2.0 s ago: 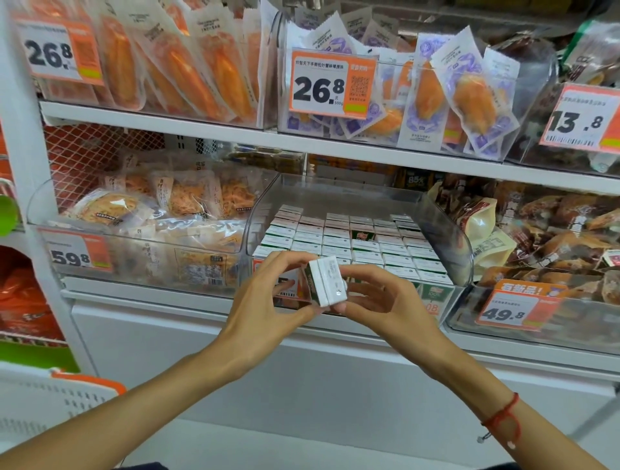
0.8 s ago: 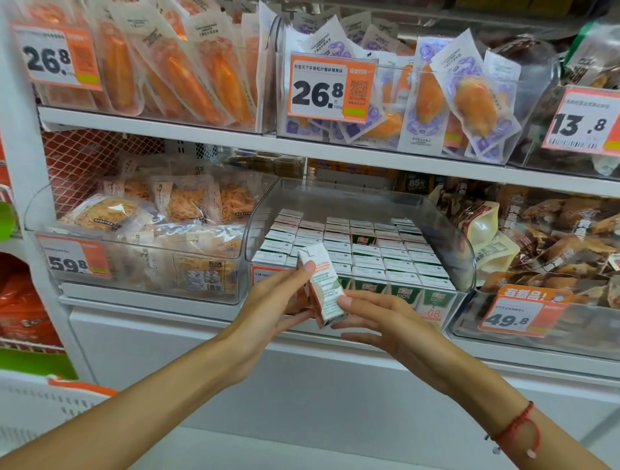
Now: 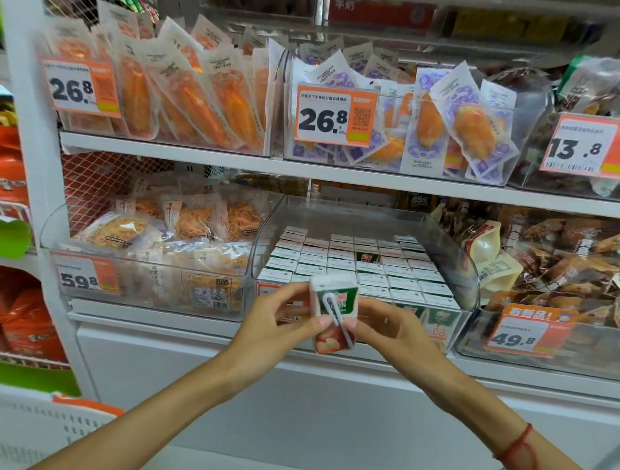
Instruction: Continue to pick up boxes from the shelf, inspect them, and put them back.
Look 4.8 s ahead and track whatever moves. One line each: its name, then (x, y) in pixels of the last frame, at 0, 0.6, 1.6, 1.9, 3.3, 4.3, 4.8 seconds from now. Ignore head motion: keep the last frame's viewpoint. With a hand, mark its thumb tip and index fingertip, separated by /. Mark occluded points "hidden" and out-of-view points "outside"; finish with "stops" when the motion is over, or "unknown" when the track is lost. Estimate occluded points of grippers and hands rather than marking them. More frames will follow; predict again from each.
small apple juice carton: (334, 314) (338, 309) (334, 285) (337, 293) (359, 243) (360, 262) (345, 257)
small apple juice carton: (342, 245) (342, 245) (342, 245) (342, 245) (342, 245) (342, 245) (358, 251)
left hand: (333, 320)/(330, 281) (329, 301)/(320, 260) (322, 282)/(311, 262) (318, 262)/(325, 278) (364, 237)/(366, 219) (363, 255)/(377, 255) (364, 251)/(366, 247)
right hand: (344, 322)/(330, 301) (357, 320)/(354, 273) (348, 310)/(348, 285) (360, 317)/(357, 277) (400, 297)/(400, 292) (402, 286)/(399, 284) (409, 287)/(407, 293)

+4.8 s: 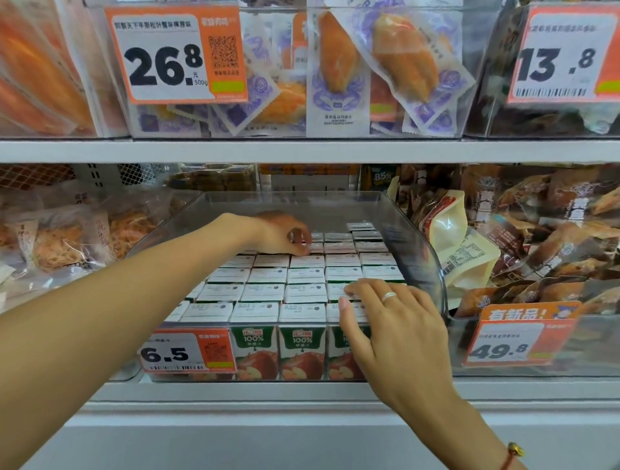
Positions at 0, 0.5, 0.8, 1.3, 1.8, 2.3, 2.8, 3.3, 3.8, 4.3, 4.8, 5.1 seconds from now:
small apple juice carton: (310, 246) (308, 242) (294, 224) (229, 368) (220, 392) (203, 367) (210, 385) (187, 404) (203, 380) (209, 386) (210, 377) (213, 381)
left hand: (305, 248)/(311, 243) (310, 240)/(306, 228) (287, 219)/(282, 200) (197, 317)/(217, 306) (211, 374)/(228, 354) (191, 352)/(208, 338) (194, 368)/(194, 339) (190, 373)/(201, 344) (195, 345)/(213, 346) (201, 366)/(191, 348) (184, 361)/(189, 329) (188, 352)/(203, 353)
right hand: (349, 298)/(355, 302) (345, 298)/(353, 303) (325, 310)/(351, 306) (281, 293)/(279, 312) (226, 360)/(228, 378) (209, 384)/(212, 340) (206, 434)/(226, 335) (213, 381)/(206, 354) (205, 418)/(202, 380) (193, 447)/(235, 354) (228, 388)/(222, 379) (214, 401)/(240, 372)

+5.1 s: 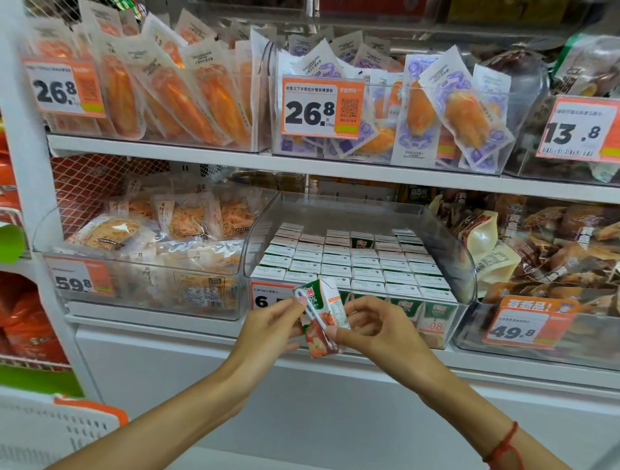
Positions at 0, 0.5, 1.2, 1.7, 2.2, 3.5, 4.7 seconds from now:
small apple juice carton: (323, 316) (323, 315) (325, 290) (332, 307) (332, 316) (332, 229) (352, 246)
left hand: (306, 297)/(317, 298) (333, 324)/(322, 291) (321, 295)/(303, 246) (312, 297)/(325, 316) (315, 305)/(317, 315) (348, 216)/(328, 206) (371, 248)/(367, 235)
right hand: (323, 328)/(334, 316) (345, 304)/(329, 307) (343, 317)/(337, 275) (340, 295)/(325, 296) (338, 299)/(324, 305) (401, 281)/(393, 284) (394, 291)/(392, 284)

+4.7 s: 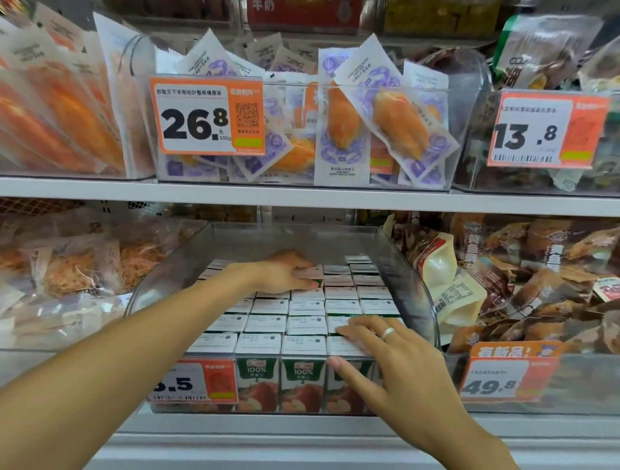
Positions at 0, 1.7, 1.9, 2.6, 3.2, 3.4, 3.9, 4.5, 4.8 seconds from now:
small apple juice carton: (308, 275) (295, 271) stops
small apple juice carton: hidden hidden (309, 250) (226, 428) (210, 433) (208, 426) (215, 419) (219, 433) (206, 404)

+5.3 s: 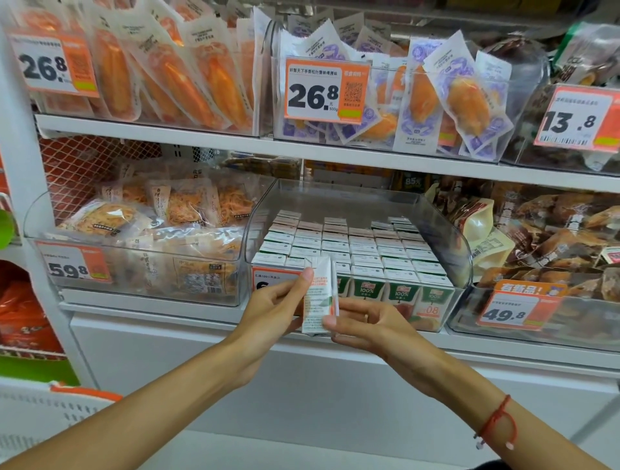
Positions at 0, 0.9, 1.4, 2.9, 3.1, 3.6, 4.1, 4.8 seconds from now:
small apple juice carton: (320, 296) (334, 296) (319, 292) (325, 300) (326, 301) (324, 281) (341, 277) (348, 279)
left hand: (311, 272)/(327, 281) (316, 290)/(318, 274) (320, 279)/(328, 282) (318, 276)/(323, 295) (321, 283)/(323, 310) (325, 279)/(303, 251) (332, 275)/(330, 269) (344, 299)/(338, 258)
right hand: (321, 323)/(313, 304) (329, 315)/(340, 295) (338, 301)/(328, 294) (340, 296)/(329, 289) (344, 288)/(330, 295) (340, 293)/(330, 284) (332, 309)/(356, 270) (346, 312)/(346, 274)

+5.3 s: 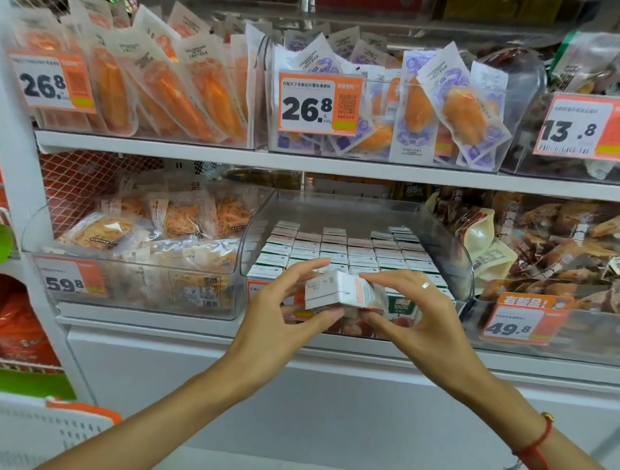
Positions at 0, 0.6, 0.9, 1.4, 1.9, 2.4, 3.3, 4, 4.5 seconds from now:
small apple juice carton: (344, 294) (360, 219) (359, 222) hidden hidden hidden hidden (343, 233) (343, 233)
small apple juice carton: (364, 290) (364, 290) (364, 290) (364, 290) (364, 290) (421, 304) (434, 255) (389, 328) (395, 322)
left hand: (339, 315)/(333, 267) (362, 222)/(351, 203) (362, 225)/(363, 204) unknown
right hand: (364, 314)/(364, 271) (406, 288)/(396, 286) (407, 288)/(398, 284) (405, 287)/(397, 284) (420, 295)/(408, 290) (462, 284)/(464, 258) (456, 271)/(455, 251) (382, 290)/(360, 306) (396, 308)/(379, 305)

